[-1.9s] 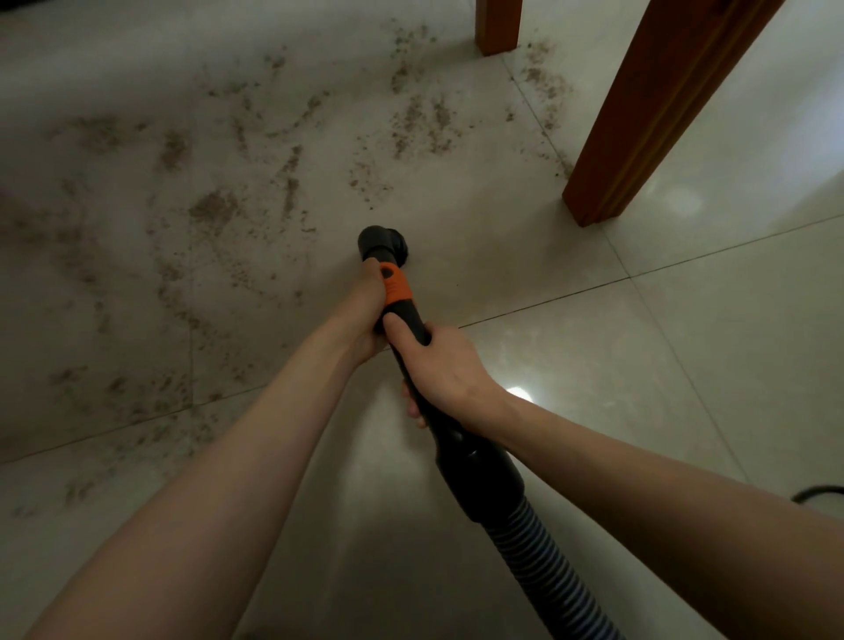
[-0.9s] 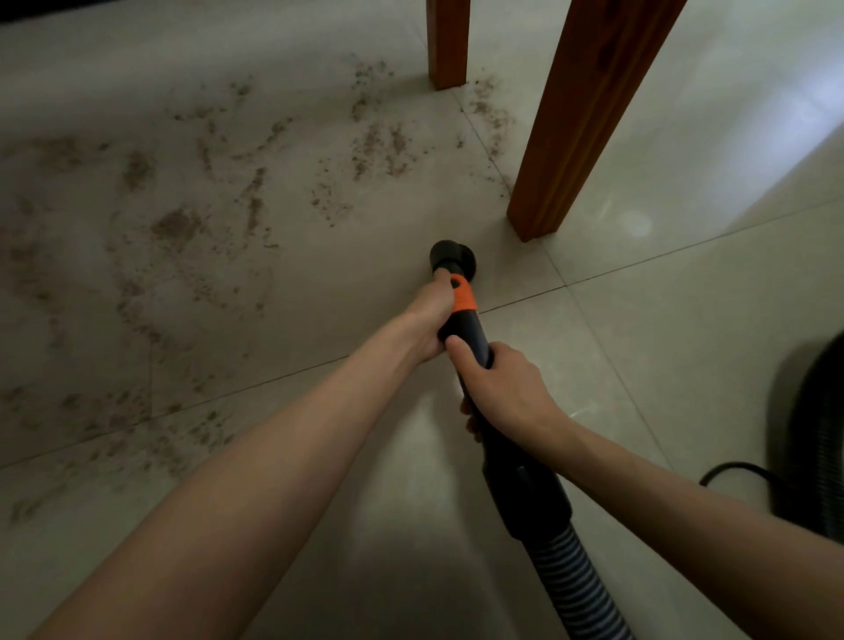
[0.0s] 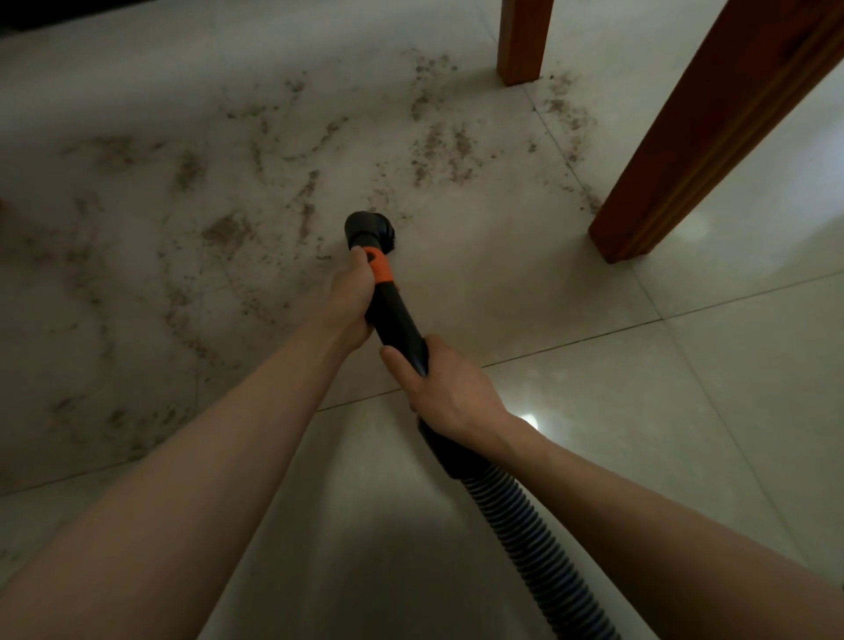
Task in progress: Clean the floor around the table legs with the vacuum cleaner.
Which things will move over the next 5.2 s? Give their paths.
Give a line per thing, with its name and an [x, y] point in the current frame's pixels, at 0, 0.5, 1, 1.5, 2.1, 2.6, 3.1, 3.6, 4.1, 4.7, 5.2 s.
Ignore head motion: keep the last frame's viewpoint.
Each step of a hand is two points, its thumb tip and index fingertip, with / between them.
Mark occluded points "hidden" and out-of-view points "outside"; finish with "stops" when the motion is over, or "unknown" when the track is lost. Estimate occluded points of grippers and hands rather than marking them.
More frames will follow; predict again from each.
black and orange vacuum hose with brush nozzle: [398, 326] [437, 298] [481, 292] [444, 310] [415, 303] [408, 318] [434, 359] [437, 435] [449, 479] [434, 532] [430, 586]
left hand: [358, 248]/[391, 269] [405, 219]/[422, 249] [455, 219]/[480, 248] [411, 250]/[432, 278] [385, 243]/[410, 279] [378, 262]/[399, 292] [386, 311]/[411, 331] [369, 387]/[377, 403] [382, 434]/[394, 449] [368, 487]/[389, 489] [362, 560]/[389, 559]
right hand: [382, 344]/[407, 360] [421, 310]/[441, 331] [473, 309]/[475, 338] [418, 315]/[440, 345] [389, 311]/[406, 347] [388, 331]/[407, 365] [413, 377]/[437, 408] [422, 467]/[445, 492] [405, 490]/[437, 524] [389, 517]/[417, 548] [374, 587]/[430, 620]

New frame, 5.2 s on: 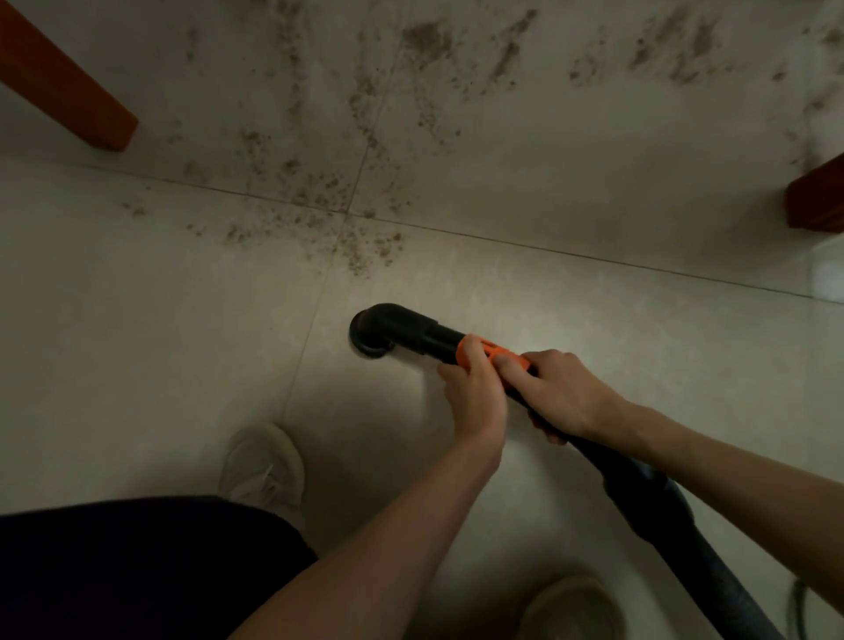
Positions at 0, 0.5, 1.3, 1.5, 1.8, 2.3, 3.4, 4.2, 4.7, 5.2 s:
black and orange vacuum hose with brush nozzle: [517, 379] [508, 364] [508, 323] [512, 308] [512, 285] [502, 276] [393, 343] [332, 457] [368, 426] [392, 376]
left hand: [473, 339]/[477, 359] [457, 318]/[467, 331] [470, 266]/[475, 289] [480, 247]/[485, 274] [500, 218]/[500, 248] [462, 214]/[475, 231] [329, 270]/[364, 297] [247, 399]/[284, 407] [290, 355]/[326, 373] [325, 313]/[357, 330]
right hand: [489, 351]/[510, 397] [472, 336]/[497, 379] [482, 292]/[490, 338] [491, 271]/[495, 322] [507, 237]/[496, 296] [475, 261]/[482, 301] [357, 346]/[395, 356] [292, 482]/[340, 473] [321, 443]/[369, 449] [352, 390]/[397, 397]

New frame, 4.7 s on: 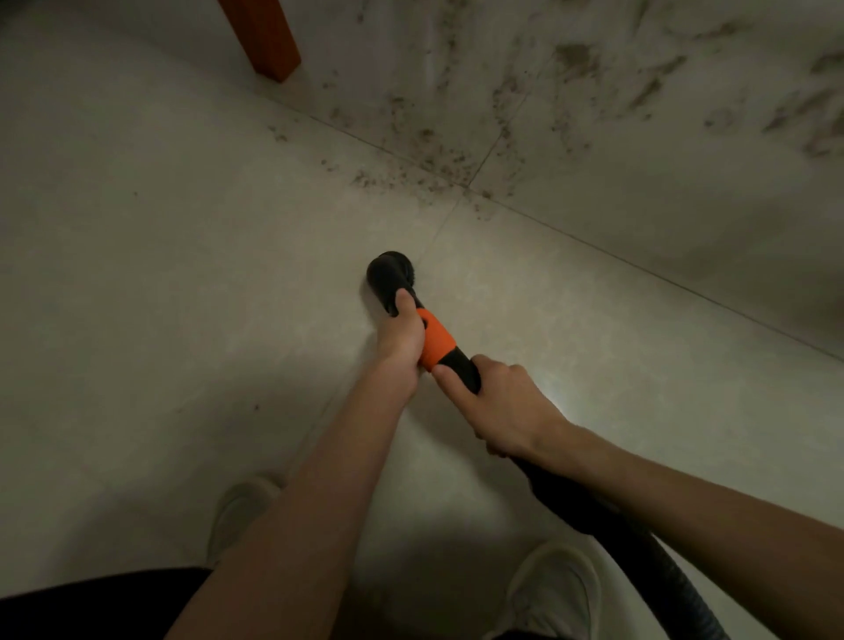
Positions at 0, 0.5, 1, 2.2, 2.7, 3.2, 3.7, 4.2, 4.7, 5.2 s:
black and orange vacuum hose with brush nozzle: [459, 369] [492, 333] [456, 281] [417, 242] [382, 217] [346, 187] [304, 158] [323, 164] [330, 161] [348, 169]
left hand: [404, 289]/[420, 319] [447, 261]/[460, 288] [420, 209]/[427, 237] [374, 192]/[386, 217] [337, 170]/[350, 195] [299, 143]/[316, 177] [266, 109]/[279, 145] [297, 108]/[303, 148] [307, 103]/[311, 141] [334, 109]/[338, 145]
right hand: [431, 363]/[460, 387] [466, 328]/[494, 350] [451, 285]/[469, 312] [411, 238]/[437, 258] [367, 206]/[399, 230] [332, 175]/[363, 196] [290, 147]/[319, 176] [307, 152]/[335, 188] [314, 150]/[342, 185] [333, 161]/[352, 201]

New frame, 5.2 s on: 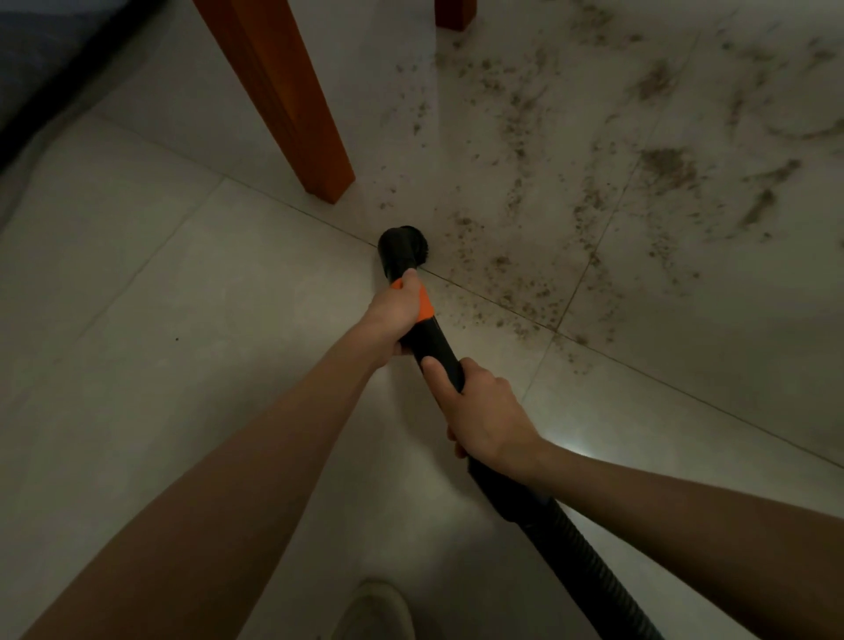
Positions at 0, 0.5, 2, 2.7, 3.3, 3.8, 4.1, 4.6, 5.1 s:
black and orange vacuum hose with brush nozzle: [430, 343] [414, 407] [500, 444] [524, 427] [517, 363] [528, 462] [550, 473] [555, 408] [548, 347]
left hand: [411, 270]/[410, 297] [390, 327]/[389, 353] [456, 357]/[450, 378] [479, 337]/[478, 358] [478, 282]/[470, 305] [475, 368]/[465, 384] [504, 382]/[495, 401] [516, 320]/[521, 355] [515, 269]/[512, 300]
right hand: [421, 354]/[439, 388] [409, 424]/[431, 457] [479, 440]/[500, 484] [504, 414]/[520, 456] [498, 348]/[514, 391] [506, 451]/[522, 504] [530, 452]/[543, 501] [541, 378]/[546, 428] [533, 317]/[539, 371]

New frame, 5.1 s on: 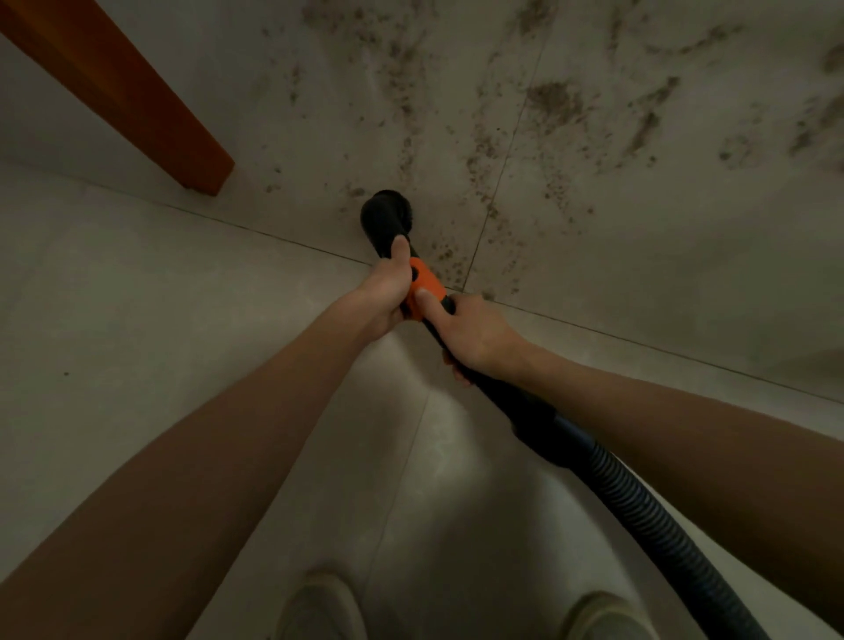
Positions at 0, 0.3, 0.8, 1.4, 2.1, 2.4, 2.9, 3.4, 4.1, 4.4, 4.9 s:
black and orange vacuum hose with brush nozzle: [444, 310] [430, 341] [469, 434] [484, 413] [456, 322] [465, 375] [531, 464] [534, 447] [501, 321] [496, 313] [514, 417]
left hand: [400, 237]/[411, 268] [381, 270]/[392, 297] [411, 349]/[425, 373] [437, 322]/[449, 358] [422, 246]/[429, 280] [429, 300]/[436, 328] [471, 376]/[478, 401] [476, 354]/[484, 388] [461, 243]/[466, 279] [458, 237]/[461, 269] [460, 332]/[466, 362]
right hand: [415, 284]/[433, 338] [399, 318]/[418, 369] [437, 413]/[459, 465] [453, 389]/[471, 444] [427, 293]/[447, 357] [433, 352]/[458, 413] [502, 449]/[526, 519] [504, 429]/[523, 489] [476, 293]/[489, 351] [471, 285]/[487, 349] [486, 398]/[507, 456]

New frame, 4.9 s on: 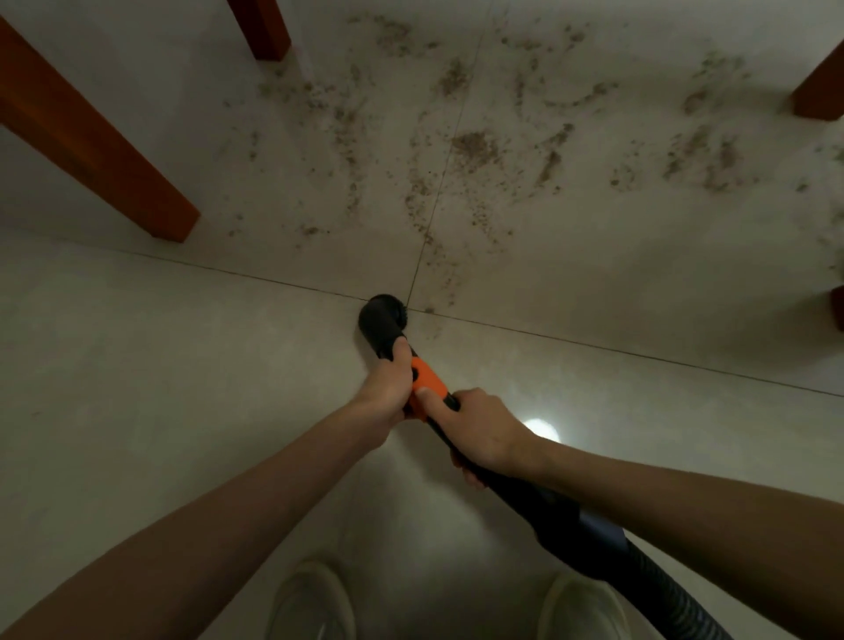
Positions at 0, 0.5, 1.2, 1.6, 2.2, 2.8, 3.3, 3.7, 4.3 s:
black and orange vacuum hose with brush nozzle: [447, 405] [491, 445] [476, 372] [465, 322] [470, 351] [507, 384] [496, 335] [472, 308] [535, 359]
left hand: [399, 338]/[411, 367] [440, 367]/[447, 395] [435, 302]/[437, 330] [431, 258]/[432, 288] [430, 287]/[433, 315] [464, 314]/[462, 341] [461, 269]/[465, 300] [441, 244]/[447, 274] [493, 293]/[495, 324]
right hand: [414, 384]/[438, 434] [460, 422]/[479, 478] [448, 347]/[465, 398] [439, 296]/[454, 347] [441, 326]/[459, 374] [479, 357]/[494, 409] [472, 309]/[487, 358] [445, 281]/[460, 330] [505, 327]/[517, 381]

